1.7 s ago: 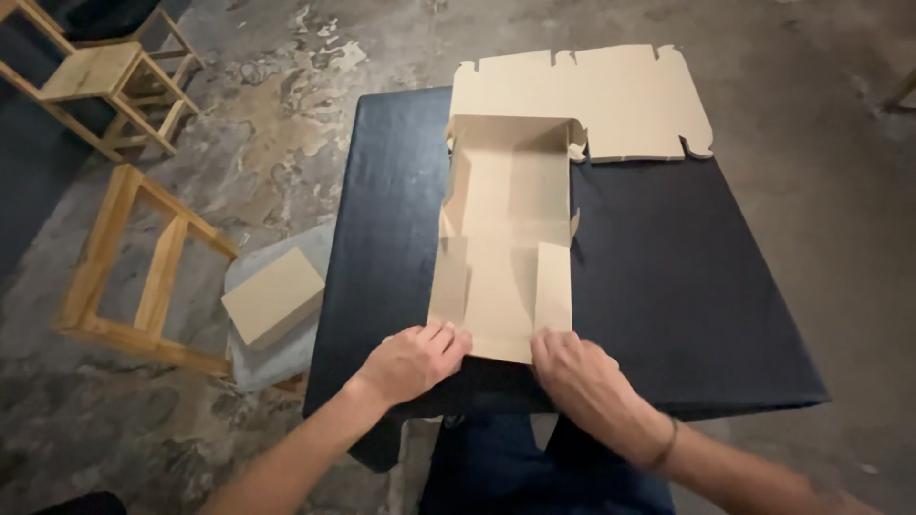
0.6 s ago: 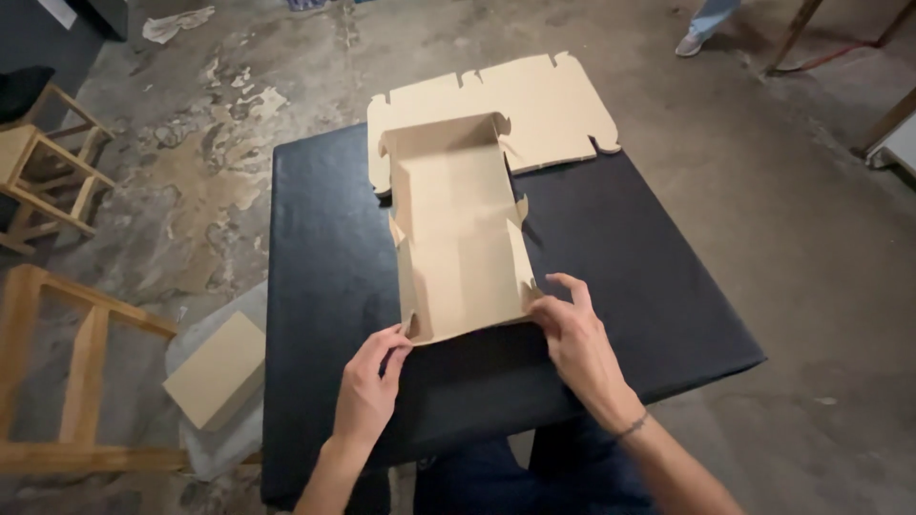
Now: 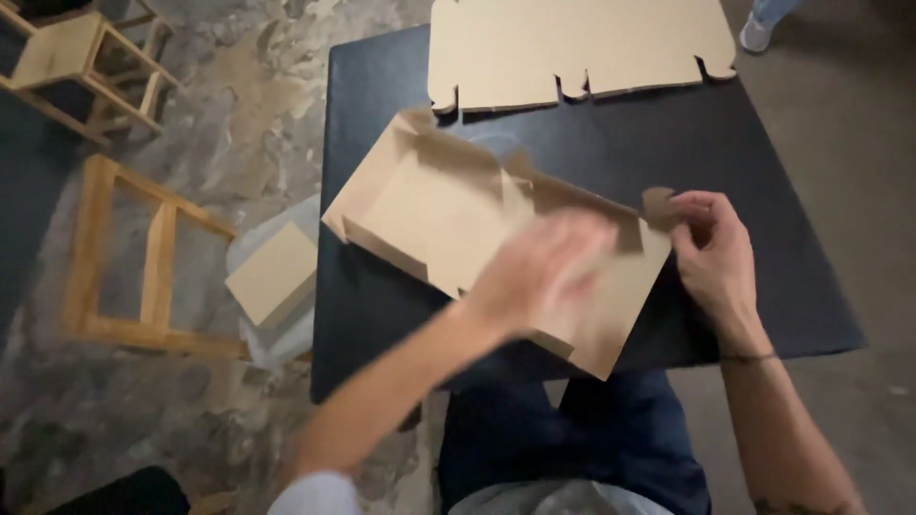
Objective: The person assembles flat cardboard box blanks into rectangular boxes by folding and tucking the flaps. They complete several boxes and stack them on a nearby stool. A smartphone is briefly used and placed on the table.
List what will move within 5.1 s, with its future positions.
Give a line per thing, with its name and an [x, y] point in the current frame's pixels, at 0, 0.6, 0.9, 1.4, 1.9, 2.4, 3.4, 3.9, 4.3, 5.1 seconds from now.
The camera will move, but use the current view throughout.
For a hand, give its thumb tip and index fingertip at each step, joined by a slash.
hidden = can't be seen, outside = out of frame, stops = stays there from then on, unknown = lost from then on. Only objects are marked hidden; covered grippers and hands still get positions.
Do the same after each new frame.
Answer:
brown cardboard box: [487, 240] [487, 263] [487, 254] [479, 228] [503, 278] [473, 226] [501, 278] [501, 274] [490, 280] [498, 286]
left hand: [600, 280]/[609, 242] [596, 211]/[618, 200] [553, 353]/[575, 315] [532, 321]/[554, 297] [439, 361]/[439, 359] [460, 318]/[456, 310] [456, 313]/[441, 284] [413, 230]/[428, 214] [412, 232]/[420, 209] [544, 193]/[559, 191]
right hand: [675, 234]/[675, 209] [632, 233]/[616, 217] [593, 362]/[596, 333] [582, 321]/[583, 284] [641, 356]/[611, 323] [517, 303]/[513, 300] [490, 270]/[478, 230] [477, 205]/[465, 207] [468, 201]/[454, 196] [607, 204]/[599, 196]

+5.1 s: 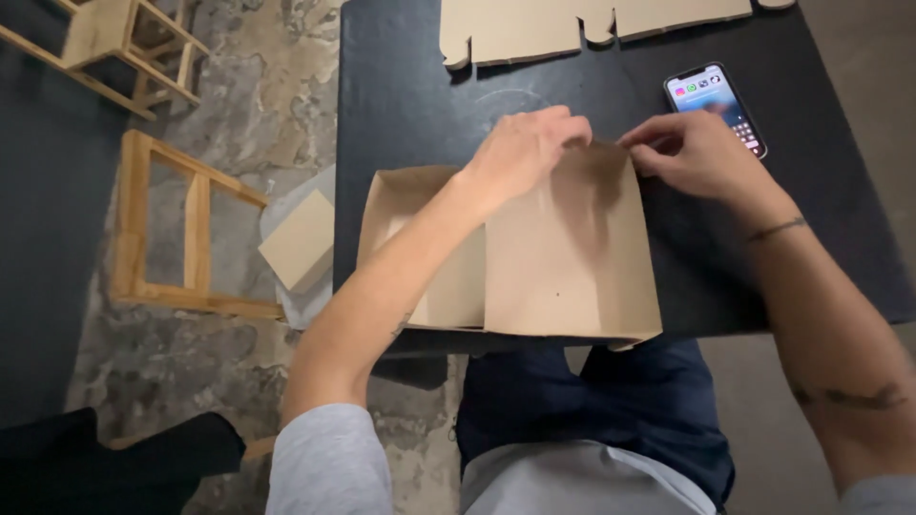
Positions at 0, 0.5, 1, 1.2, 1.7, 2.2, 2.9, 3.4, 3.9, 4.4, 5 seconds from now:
brown cardboard box: [512, 246] [502, 250] [501, 229] [492, 205] [468, 208] [522, 220] [501, 226] [421, 285] [287, 220] [295, 240] [285, 234]
smartphone: [711, 107] [711, 107] [711, 107] [711, 107] [711, 107] [711, 107] [711, 107] [711, 107] [711, 107] [711, 107] [726, 87]
left hand: [561, 144]/[578, 140] [555, 147]/[579, 145] [556, 349]/[577, 309] [535, 299]/[573, 269] [465, 131]/[449, 80] [432, 182]/[447, 159] [420, 289]/[407, 232] [448, 353]/[446, 301] [315, 263]/[294, 223] [313, 273]/[311, 238] [325, 219]/[301, 188]
right hand: [634, 154]/[626, 144] [609, 167]/[594, 151] [645, 334]/[649, 308] [615, 294]/[639, 260] [526, 318]/[558, 256] [608, 212]/[590, 167] [585, 304]/[576, 245] [535, 361]/[509, 312] unknown

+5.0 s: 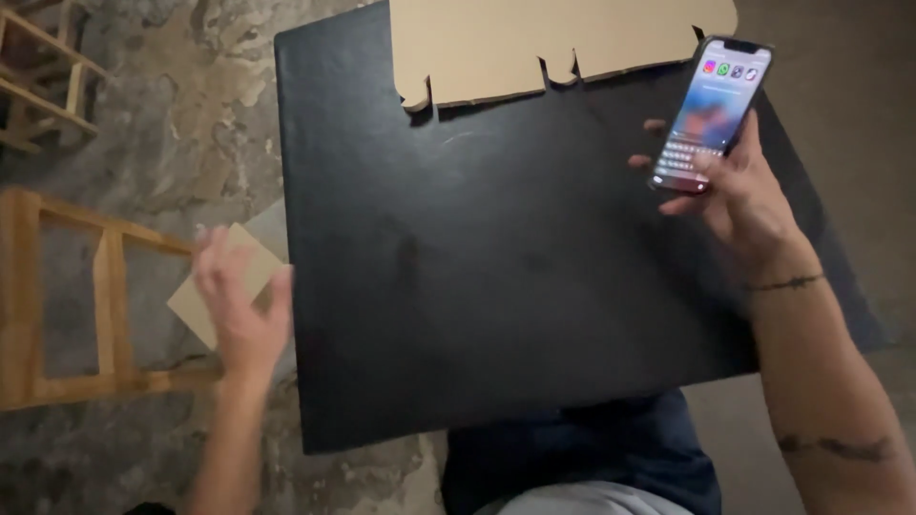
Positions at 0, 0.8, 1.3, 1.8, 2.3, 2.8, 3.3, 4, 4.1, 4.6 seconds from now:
smartphone: [710, 116] [610, 148] [611, 144] [612, 141] [610, 145] [616, 141] [666, 103] [727, 85] [726, 86] [732, 80]
cardboard box blank: [558, 36] [558, 36] [558, 36] [558, 36] [558, 36] [558, 36] [558, 36] [558, 36] [558, 36] [600, 22]
left hand: [289, 274]/[258, 245] [567, 175]/[567, 128] [564, 167]/[565, 122] [566, 167]/[567, 119] [563, 178]/[567, 114] [571, 183]/[570, 117] [580, 202]/[603, 177] [595, 109]/[592, 92] [603, 81]/[590, 49] [624, 71]/[603, 55]
right hand: [699, 157]/[707, 104] [601, 186]/[600, 140] [623, 168]/[609, 141] [640, 148]/[609, 139] [614, 183]/[609, 141] [629, 164]/[617, 139] [688, 122]/[664, 88] [727, 114]/[720, 72] [726, 116]/[718, 72] [745, 102]/[716, 74]

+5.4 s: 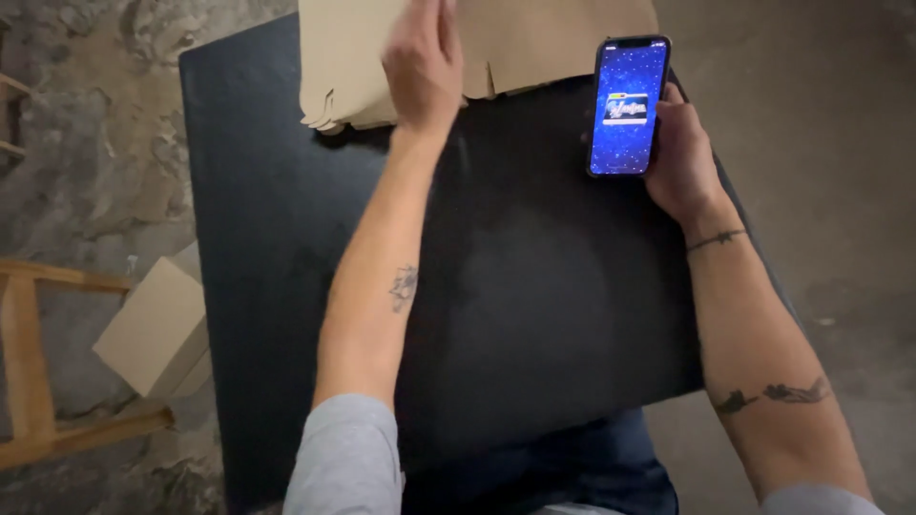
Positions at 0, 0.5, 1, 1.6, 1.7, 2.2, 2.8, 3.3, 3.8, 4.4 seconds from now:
smartphone: [627, 107] [641, 105] [668, 161] [634, 199] [643, 215] stops
cardboard box blank: [479, 31] [345, 291] [342, 469] [353, 436] [355, 426] [368, 434] [393, 355] [373, 402] [291, 357] [347, 336]
left hand: [448, 3]/outside [423, 308]/[429, 275] [458, 403]/[469, 377] [462, 384]/[460, 372] [464, 394]/[462, 372] [482, 367]/[473, 316] [437, 186]/[422, 126] [453, 297]/[422, 230] [285, 302]/[283, 262] [323, 309]/[276, 248]
right hand: [655, 107]/[626, 80] [674, 81]/[640, 58] [743, 83]/[687, 49] [671, 133]/[677, 141] [645, 179]/[670, 149] [533, 346]/[525, 308] [487, 212]/[467, 138] [467, 235]/[466, 195] [471, 261]/[497, 216] [486, 260]/[484, 189]

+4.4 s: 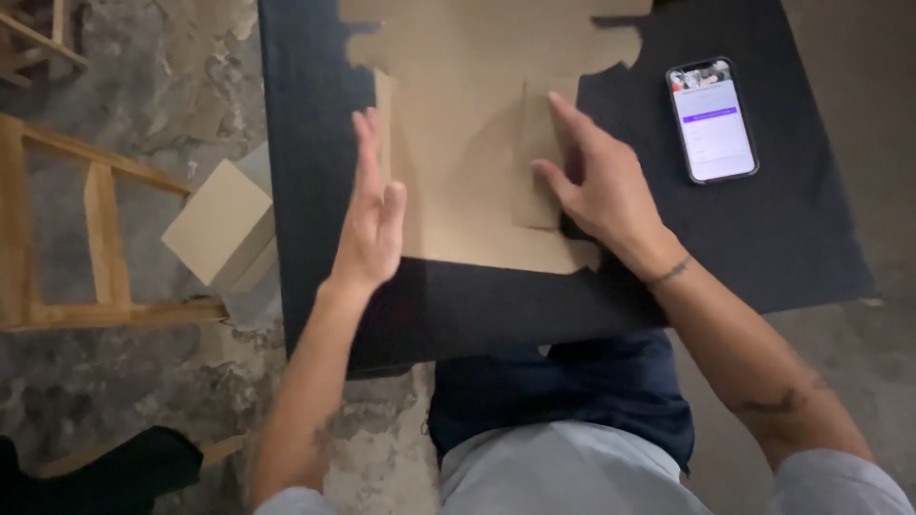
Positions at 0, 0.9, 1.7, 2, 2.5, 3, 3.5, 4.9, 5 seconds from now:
cardboard box blank: [487, 79] [492, 92] [493, 87] [492, 88] [494, 88] [488, 92] [489, 93] [466, 90] [470, 88]
left hand: [396, 183]/[360, 124] [475, 191]/[434, 126] [480, 192]/[433, 129] [479, 192]/[432, 128] [478, 195]/[437, 130] [475, 200]/[431, 140] [468, 254]/[452, 237] [481, 212]/[433, 139] [468, 186]/[433, 130]
right hand: [544, 170]/[554, 97] [690, 182]/[725, 121] [688, 181]/[720, 114] [688, 180]/[729, 114] [582, 170]/[592, 111] [535, 280]/[545, 192] [559, 224]/[568, 217] [535, 198]/[531, 116] [538, 167]/[534, 106]

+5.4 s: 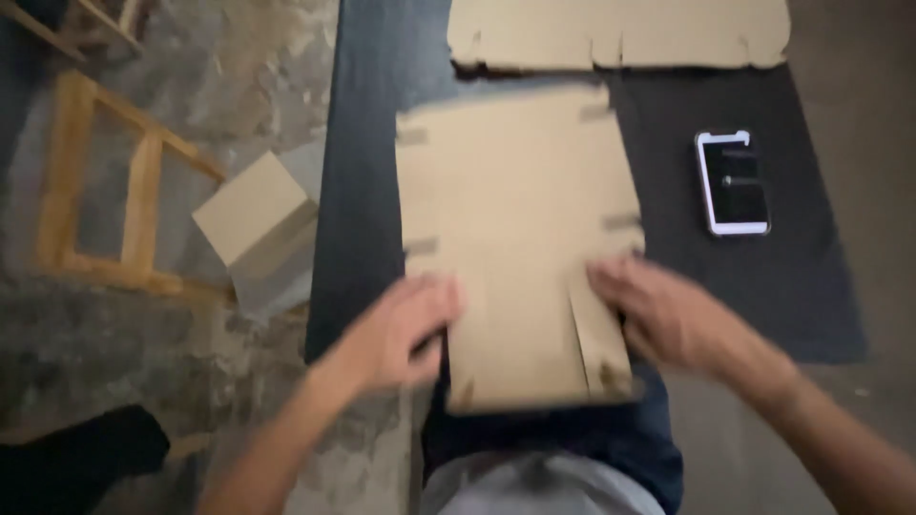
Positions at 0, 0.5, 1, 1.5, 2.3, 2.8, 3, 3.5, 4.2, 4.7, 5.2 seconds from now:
smartphone: [731, 183] [731, 183] [731, 183] [731, 183] [731, 183] [731, 183] [731, 183] [731, 183] [755, 116] [771, 94] [771, 94]
cardboard box blank: [522, 243] [517, 201] [520, 197] [517, 166] [512, 169] [519, 222] [511, 269] [522, 229] [521, 228] [502, 216] [504, 217]
left hand: [439, 343]/[467, 291] [473, 281]/[420, 203] [465, 294]/[442, 213] [479, 233]/[446, 163] [461, 242]/[431, 217] [429, 249]/[449, 227] [448, 318]/[474, 281] [528, 288]/[539, 226] [532, 291]/[531, 186] [526, 278]/[519, 194] [525, 280]/[484, 176]
right hand: [620, 318]/[588, 272] [578, 250]/[595, 214] [594, 308]/[608, 259] [572, 224]/[573, 178] [563, 229]/[616, 190] [595, 267]/[568, 219] [585, 264]/[554, 235] [654, 143]/[673, 101] [760, 155]/[794, 71] [642, 144]/[630, 108] [515, 266]/[493, 219]

